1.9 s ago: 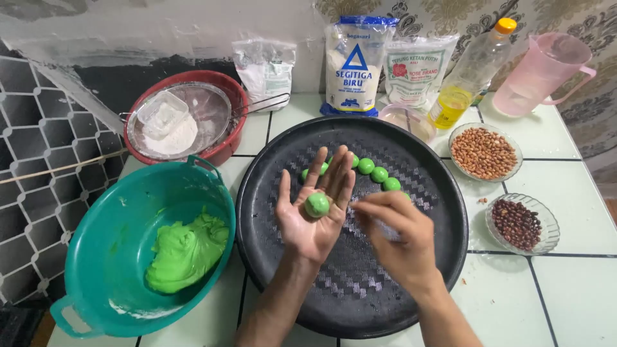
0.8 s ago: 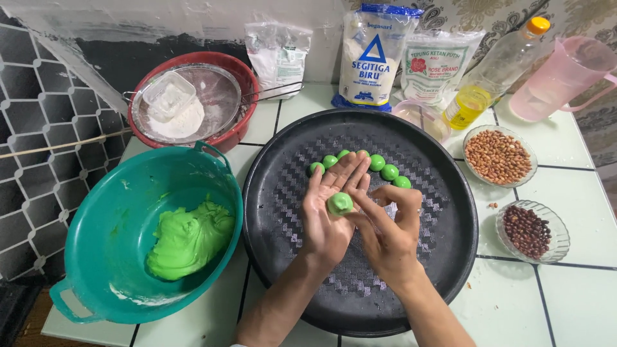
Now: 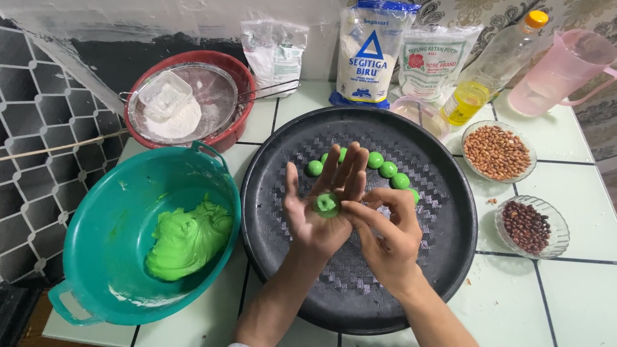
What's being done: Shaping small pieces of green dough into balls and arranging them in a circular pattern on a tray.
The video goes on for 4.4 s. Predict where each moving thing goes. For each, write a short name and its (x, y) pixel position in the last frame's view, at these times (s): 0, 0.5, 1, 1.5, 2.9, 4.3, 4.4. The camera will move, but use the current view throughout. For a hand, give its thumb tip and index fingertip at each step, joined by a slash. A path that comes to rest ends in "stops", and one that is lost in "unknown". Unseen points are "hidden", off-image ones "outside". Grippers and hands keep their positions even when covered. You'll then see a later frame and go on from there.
green dough ball: (327, 204) (328, 220) (354, 214) (377, 240) (363, 239) (364, 237) (378, 242)
left hand: (289, 166)/(336, 146) (276, 233)/(320, 165) (331, 210)/(360, 150) (338, 263)/(376, 175) (337, 233)/(364, 141) (350, 225)/(362, 142) (366, 261)/(384, 174)
right hand: (350, 210)/(346, 201) (383, 207)/(370, 181) (356, 234)/(369, 163) (397, 229)/(422, 146) (392, 219)/(412, 152) (409, 224)/(408, 147) (425, 204)/(433, 135)

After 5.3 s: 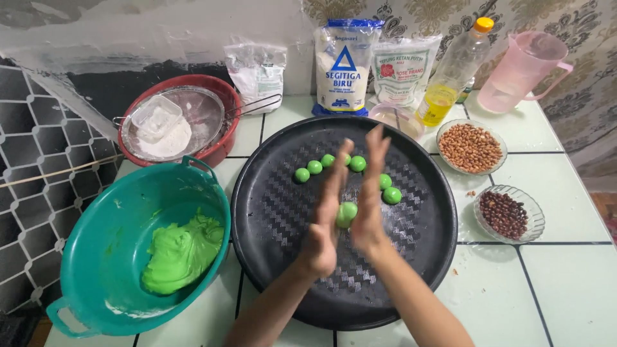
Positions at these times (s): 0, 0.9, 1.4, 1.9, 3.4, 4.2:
green dough ball: (346, 214) (331, 216) (318, 222) hidden (327, 218) (338, 217)
left hand: (306, 237)/(342, 146) (304, 197)/(323, 127) (310, 170)/(326, 136) (351, 170)/(370, 157) (265, 176)/(326, 147) (296, 201)/(343, 163)
right hand: (368, 188)/(371, 133) (355, 210)/(351, 154) (314, 244)/(322, 187) (276, 270)/(274, 213) (304, 223)/(312, 176) (342, 195)/(373, 150)

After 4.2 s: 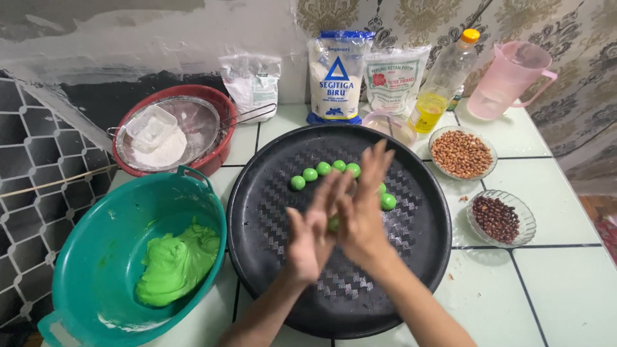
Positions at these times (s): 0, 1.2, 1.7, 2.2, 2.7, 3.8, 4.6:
green dough ball: (334, 225) (349, 233) (324, 234) hidden hidden hidden (324, 226)
left hand: (291, 210)/(337, 171) (306, 237)/(341, 177) (265, 193)/(317, 163) (260, 186)/(308, 149) (282, 195)/(328, 161) (271, 194)/(329, 170) (272, 199)/(325, 166)
right hand: (337, 203)/(366, 159) (378, 209)/(380, 154) (300, 256)/(299, 190) (281, 268)/(291, 200) (279, 282)/(282, 211) (312, 211)/(331, 155) (315, 200)/(349, 147)

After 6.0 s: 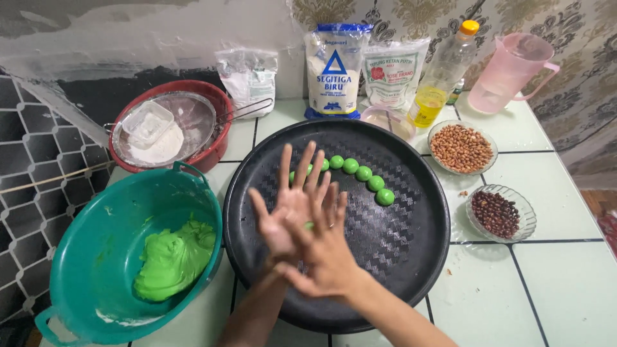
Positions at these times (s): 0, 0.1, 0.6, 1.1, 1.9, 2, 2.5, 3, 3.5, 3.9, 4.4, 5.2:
green dough ball: (309, 227) (303, 235) (327, 235) (356, 236) (353, 222) hidden hidden hidden (348, 226) (342, 221) (334, 212) (343, 229)
left hand: (253, 190)/(295, 148) (262, 183)/(302, 144) (280, 213)/(315, 163) (363, 278)/(362, 200) (390, 280)/(372, 185) (407, 314)/(400, 212) (419, 302)/(427, 227) (392, 244)/(399, 205) (386, 244)/(367, 177) (388, 249)/(378, 194) (358, 221)/(335, 167) (360, 214)/(355, 184)
right hand: (280, 256)/(290, 209) (270, 279)/(273, 228) (309, 211)/(337, 165) (383, 175)/(378, 135) (380, 177)/(350, 149) (328, 179)/(326, 166) (374, 185)/(334, 165) (382, 177)/(327, 163) (390, 191)/(339, 167) (406, 245)/(385, 197) (391, 192)/(339, 164) (369, 201)/(330, 174)

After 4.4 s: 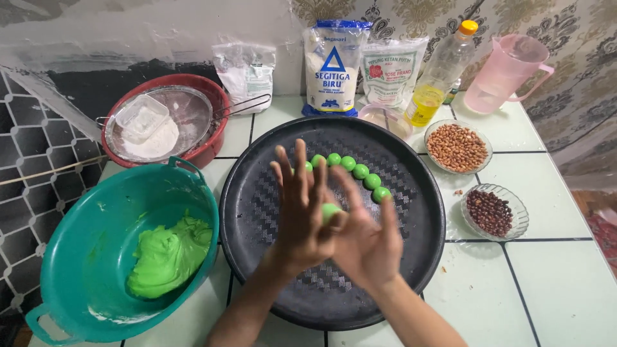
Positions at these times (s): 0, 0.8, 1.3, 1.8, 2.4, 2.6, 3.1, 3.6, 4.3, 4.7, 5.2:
green dough ball: (331, 213) (339, 231) (334, 230) (326, 242) (336, 229) (312, 236) hidden hidden (310, 228) (314, 224) (312, 232)
left hand: (354, 222)/(332, 169) (356, 215)/(351, 185) (355, 231)/(347, 190) (312, 237)/(307, 164) (283, 221)/(337, 171) (262, 194)/(308, 151) (297, 187)/(349, 168) (268, 190)/(329, 162) (253, 187)/(311, 155) (249, 186)/(306, 151) (262, 186)/(315, 155)
right hand: (388, 193)/(336, 166) (366, 202)/(327, 175) (368, 215)/(332, 179) (356, 263)/(355, 199) (341, 215)/(366, 160) (284, 270)/(294, 213) (271, 273)/(273, 214) (283, 263)/(280, 202) (278, 270)/(277, 205) (290, 243)/(304, 179) (278, 264)/(287, 205)

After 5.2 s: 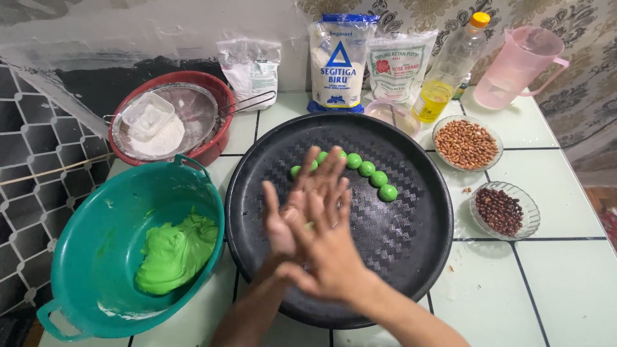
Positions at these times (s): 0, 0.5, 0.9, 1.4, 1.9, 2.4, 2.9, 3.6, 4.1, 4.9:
green dough ball: (316, 231) (313, 239) (313, 239) hidden hidden hidden hidden hidden (328, 221) hidden
left hand: (265, 184)/(318, 153) (257, 188)/(311, 148) (254, 183)/(307, 147) (259, 191)/(316, 160) (284, 199)/(347, 182) (287, 205)/(340, 173) (259, 189)/(326, 160) (288, 191)/(338, 161) (285, 204)/(339, 178) (264, 195)/(319, 172)
right hand: (282, 264)/(291, 204) (271, 305)/(275, 244) (268, 292)/(264, 235) (271, 280)/(267, 225) (286, 248)/(290, 187) (300, 225)/(311, 169) (291, 224)/(300, 170) (282, 237)/(288, 184) (295, 220)/(308, 164) (279, 240)/(286, 182)

